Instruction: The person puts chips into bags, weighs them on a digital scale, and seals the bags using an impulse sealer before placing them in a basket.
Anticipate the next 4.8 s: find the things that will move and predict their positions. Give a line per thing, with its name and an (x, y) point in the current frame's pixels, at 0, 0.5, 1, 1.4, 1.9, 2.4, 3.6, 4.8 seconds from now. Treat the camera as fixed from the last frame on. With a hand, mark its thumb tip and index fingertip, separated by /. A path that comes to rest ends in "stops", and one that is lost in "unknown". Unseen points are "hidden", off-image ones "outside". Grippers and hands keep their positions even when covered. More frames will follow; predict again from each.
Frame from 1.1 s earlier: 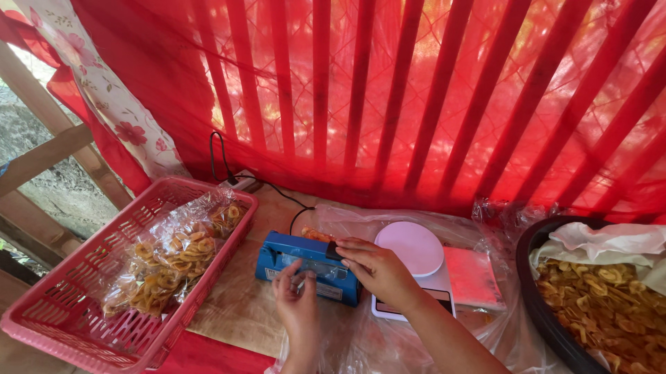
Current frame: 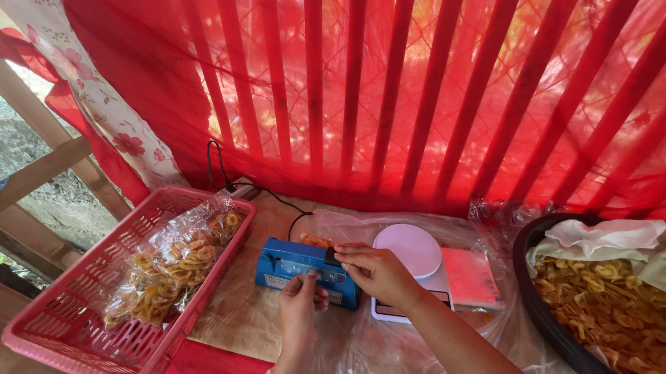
small clear bag of chips: (315, 242) (315, 245) (319, 263) (313, 265) (314, 247) (316, 246) (316, 247) (397, 299)
left hand: (311, 272)/(318, 279) (310, 274)/(317, 284) (309, 261)/(317, 269) (310, 268)/(318, 277) (310, 270)/(318, 277) (306, 274)/(315, 277) (311, 273)/(317, 281) (372, 269)/(372, 262)
right hand: (347, 266)/(337, 256) (347, 273)/(337, 258) (336, 252)/(326, 242) (325, 255)/(319, 242) (339, 269)/(327, 255) (339, 269)/(328, 257) (342, 271)/(330, 257) (401, 297)/(394, 285)

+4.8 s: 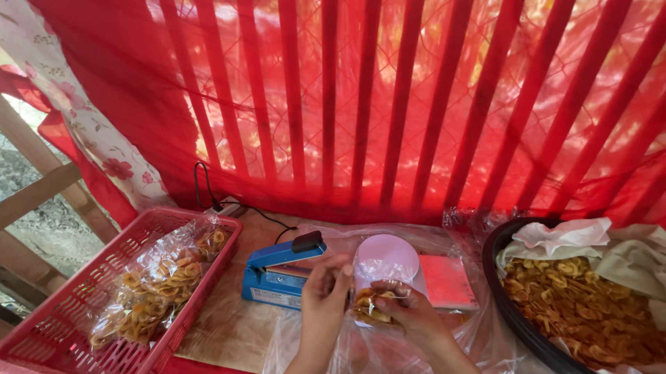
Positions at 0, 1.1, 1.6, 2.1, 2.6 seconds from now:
small clear bag of chips: (377, 299) (373, 328) (370, 323) (330, 309) (162, 270)
left hand: (351, 271)/(352, 266) (359, 320)/(363, 310) (355, 322)/(356, 310) (308, 300)/(315, 296) (237, 269)/(204, 252)
right hand: (381, 298)/(375, 287) (375, 327)/(363, 316) (373, 325)/(363, 313) (390, 330)/(380, 310) (468, 323)/(458, 310)

